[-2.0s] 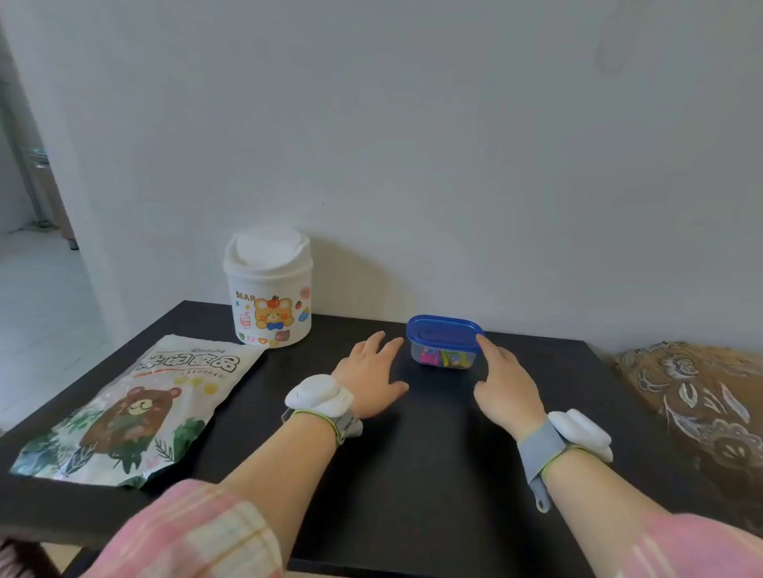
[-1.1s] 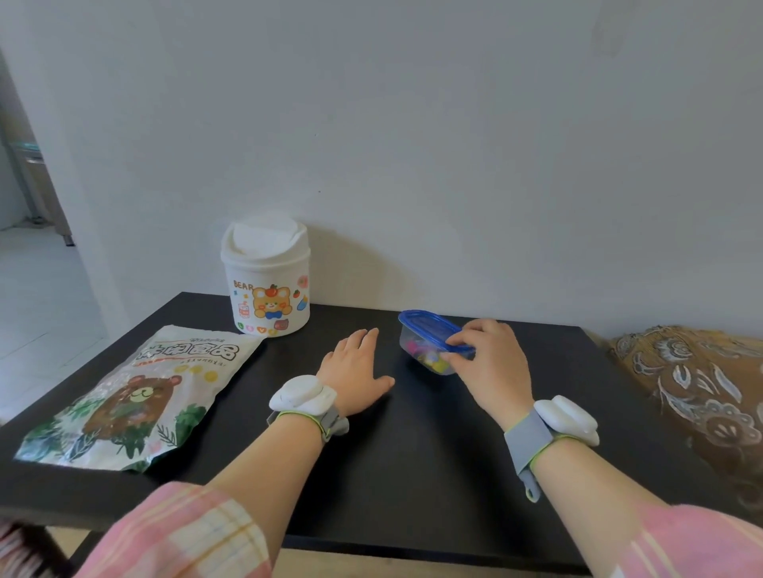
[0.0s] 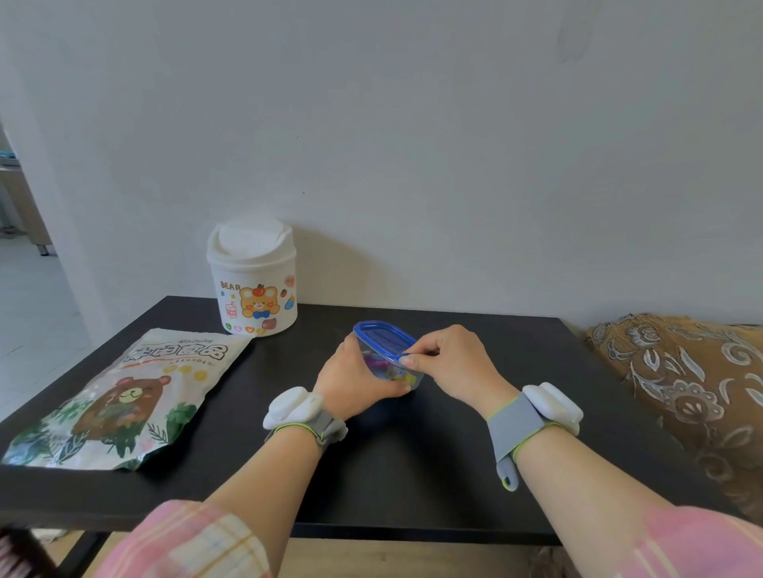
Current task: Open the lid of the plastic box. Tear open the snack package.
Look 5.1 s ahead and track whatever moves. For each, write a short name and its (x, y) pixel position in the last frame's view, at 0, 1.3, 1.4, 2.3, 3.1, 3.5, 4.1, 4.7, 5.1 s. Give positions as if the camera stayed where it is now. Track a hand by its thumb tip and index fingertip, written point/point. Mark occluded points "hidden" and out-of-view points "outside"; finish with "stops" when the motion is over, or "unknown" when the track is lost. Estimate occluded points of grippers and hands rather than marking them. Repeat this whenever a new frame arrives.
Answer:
clear plastic box: (389, 364) (389, 362) (391, 361) (399, 361) (403, 355) stops
blue plastic lid: (387, 341) (388, 338) (393, 335) (464, 340) (462, 366) (475, 365) stops
bear-print snack bag: (134, 399) (134, 399) (134, 399) (134, 399) (134, 399) (134, 399) (171, 372) (155, 387) (115, 390)
left hand: (414, 385)/(379, 337) (412, 380)/(372, 338) (412, 379)/(372, 339) (408, 390)/(366, 308) (387, 345)/(368, 327) (251, 358)/(225, 335) (192, 387)/(204, 362) (270, 389)/(242, 362) (227, 337)/(218, 347)
right hand: (402, 355)/(401, 358) (415, 349)/(414, 350) (419, 343)/(415, 345) (488, 352)/(482, 348) (477, 348)/(458, 340) (335, 345)/(316, 343) (321, 362)/(305, 358) (329, 367)/(312, 369) (320, 371)/(304, 373)

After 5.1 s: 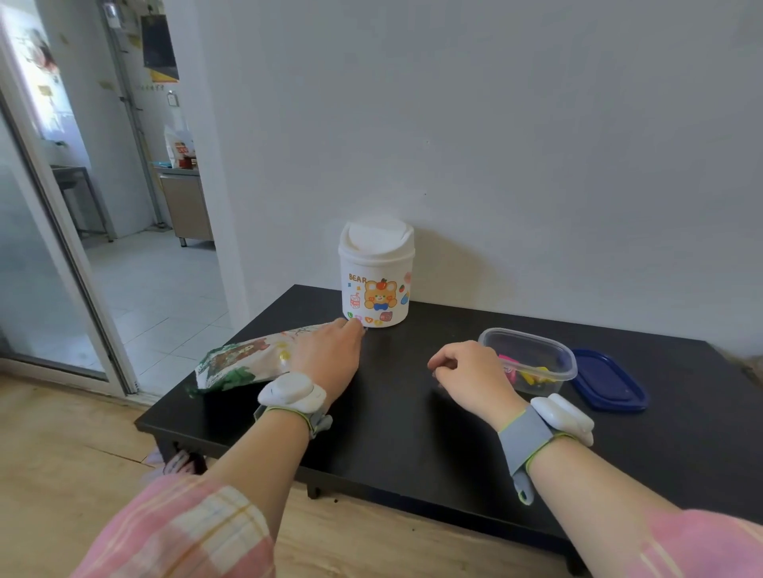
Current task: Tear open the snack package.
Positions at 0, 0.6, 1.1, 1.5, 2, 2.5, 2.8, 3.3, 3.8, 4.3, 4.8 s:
bear-print snack bag: (272, 358) (323, 370) (351, 360) (387, 355) (400, 359) (374, 356) (374, 356) (369, 352) (372, 357) (378, 344) (375, 342)
left hand: (361, 323)/(351, 331) (328, 319)/(324, 327) (353, 341)/(343, 335) (390, 340)/(381, 333) (404, 343)/(394, 335) (447, 368)/(414, 371) (445, 377)/(421, 377) (424, 374)/(424, 383) (423, 385)/(425, 393) (414, 370)/(418, 376) (417, 367)/(421, 373)
right hand: (443, 364)/(426, 364) (396, 367)/(393, 377) (419, 348)/(413, 357) (459, 346)/(448, 350) (462, 363)/(455, 360) (442, 369)/(443, 373) (444, 376)/(446, 379) (434, 380)/(435, 387) (432, 395)/(430, 404) (438, 382)/(431, 386) (436, 372)/(431, 379)

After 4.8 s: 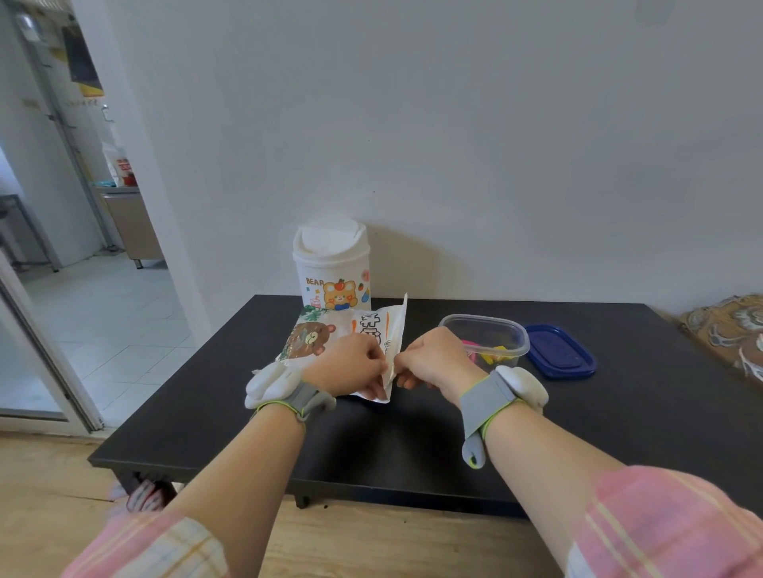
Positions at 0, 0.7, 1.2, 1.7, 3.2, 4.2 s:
bear-print snack bag: (337, 342) (335, 340) (336, 351) (330, 344) (342, 359) (333, 360)
left hand: (380, 361)/(384, 367) (379, 370)/(384, 380) (388, 380)/(385, 392) (376, 369)/(378, 381) (371, 374)/(356, 382) (364, 355)/(353, 359)
right hand: (398, 364)/(394, 372) (400, 388)/(397, 388) (401, 393)/(396, 392) (395, 383)/(391, 382) (398, 378)/(391, 383) (396, 370)/(391, 371)

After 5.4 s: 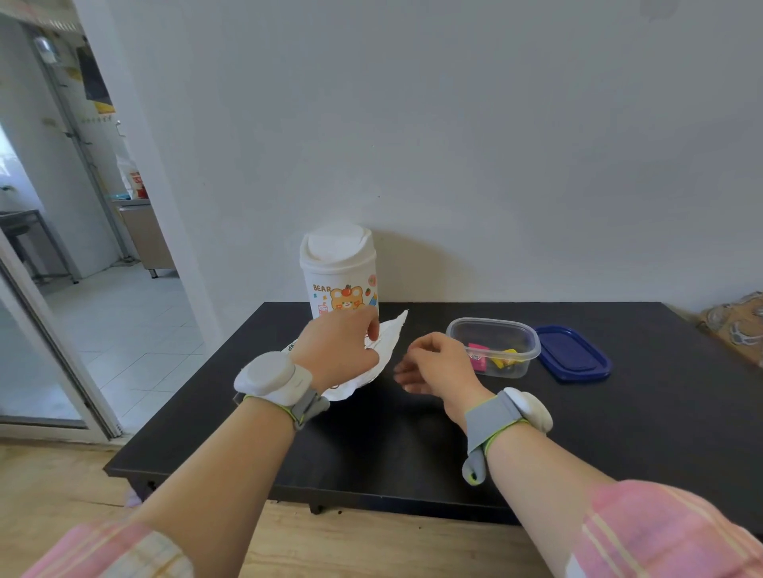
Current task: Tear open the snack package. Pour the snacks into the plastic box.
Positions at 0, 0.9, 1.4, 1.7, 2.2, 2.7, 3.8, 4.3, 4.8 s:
bear-print snack bag: (341, 360) (356, 380) (340, 374) (355, 340) (363, 324) (382, 315) (422, 282) (426, 277) (426, 273)
left hand: (371, 345)/(374, 333) (374, 322)/(370, 327) (297, 356)/(278, 363) (302, 348)/(284, 351) (317, 315)/(325, 328) (315, 297)/(331, 303) (363, 247)/(375, 256) (367, 234)/(372, 254) (366, 225)/(380, 242)
right hand: (405, 357)/(407, 352) (415, 349)/(401, 349) (367, 375)/(376, 373) (393, 298)/(394, 309) (419, 280)/(412, 290) (502, 282)/(483, 291) (500, 285)/(497, 288) (513, 294)/(509, 311) (521, 337)/(516, 334)

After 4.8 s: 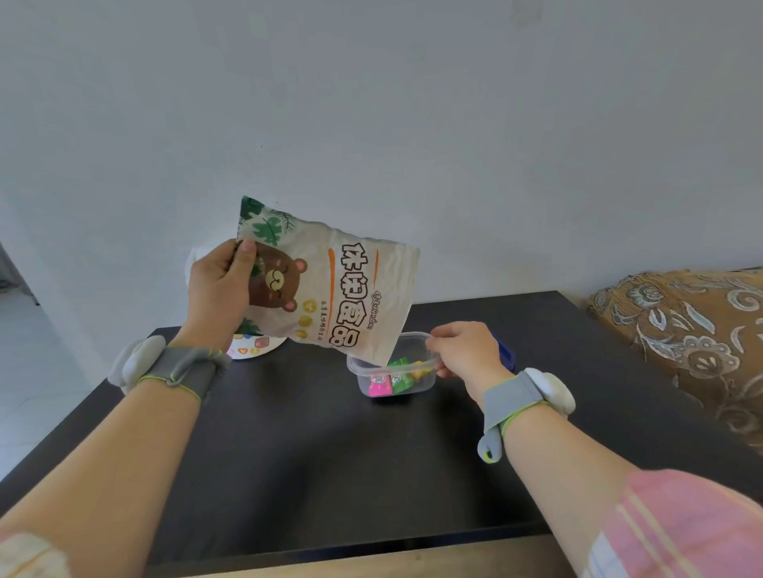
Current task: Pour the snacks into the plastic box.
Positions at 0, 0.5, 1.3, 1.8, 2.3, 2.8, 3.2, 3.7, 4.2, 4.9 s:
bear-print snack bag: (322, 286) (335, 281) (342, 275) (326, 277) (284, 277) (287, 276) (287, 276) (289, 276) (287, 281) (325, 292)
left hand: (246, 237)/(265, 256) (265, 226)/(276, 246) (277, 216)/(279, 245) (256, 226)/(265, 253) (198, 246)/(222, 261) (197, 252)/(222, 261) (198, 258)/(223, 263) (199, 256)/(223, 264) (199, 259)/(225, 266) (246, 238)/(261, 262)
right hand: (429, 342)/(424, 340) (429, 336)/(426, 328) (432, 336)/(429, 328) (431, 337)/(428, 327) (436, 347)/(416, 345) (381, 362)/(403, 365) (412, 362)/(422, 371) (394, 339)/(407, 339) (387, 357)/(395, 348) (430, 345)/(433, 360)

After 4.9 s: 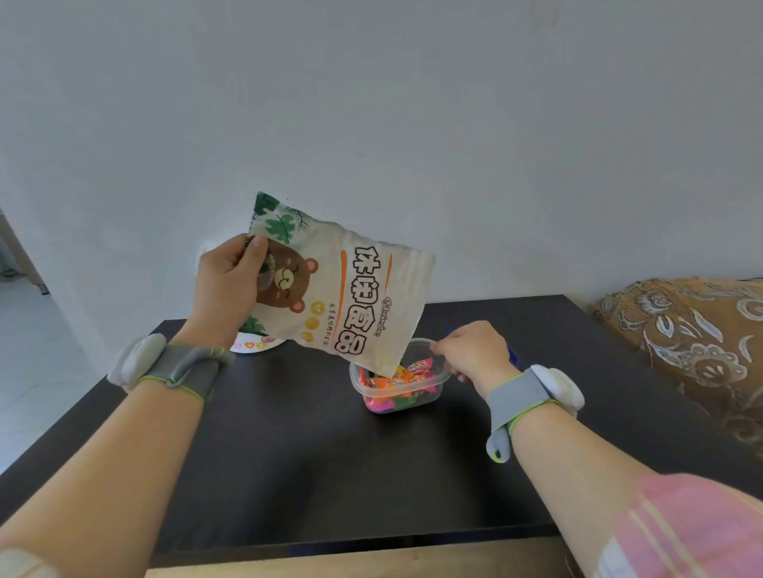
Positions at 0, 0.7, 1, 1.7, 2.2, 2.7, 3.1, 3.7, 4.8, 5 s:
blue plastic lid: (513, 355) (513, 355) (513, 355) (513, 355) (513, 355) (513, 355) (513, 355) (513, 355) (476, 350) (476, 350)
bear-print snack bag: (334, 288) (357, 265) (375, 267) (365, 261) (381, 246) (374, 249) (353, 254) (274, 294) (205, 394) (205, 394)
left hand: (258, 233)/(272, 257) (295, 201)/(300, 234) (327, 199)/(321, 234) (314, 192)/(313, 222) (335, 174)/(322, 210) (327, 176)/(321, 208) (297, 184)/(292, 215) (190, 300)/(197, 303) (306, 312)/(306, 306) (369, 328)/(359, 317)
right hand: (437, 345)/(439, 359) (442, 338)/(443, 354) (440, 335)/(441, 356) (442, 337)/(442, 354) (440, 336)/(438, 352) (439, 335)/(438, 349) (443, 332)/(440, 357) (440, 339)/(438, 353) (469, 367)/(495, 346) (460, 375)/(496, 346)

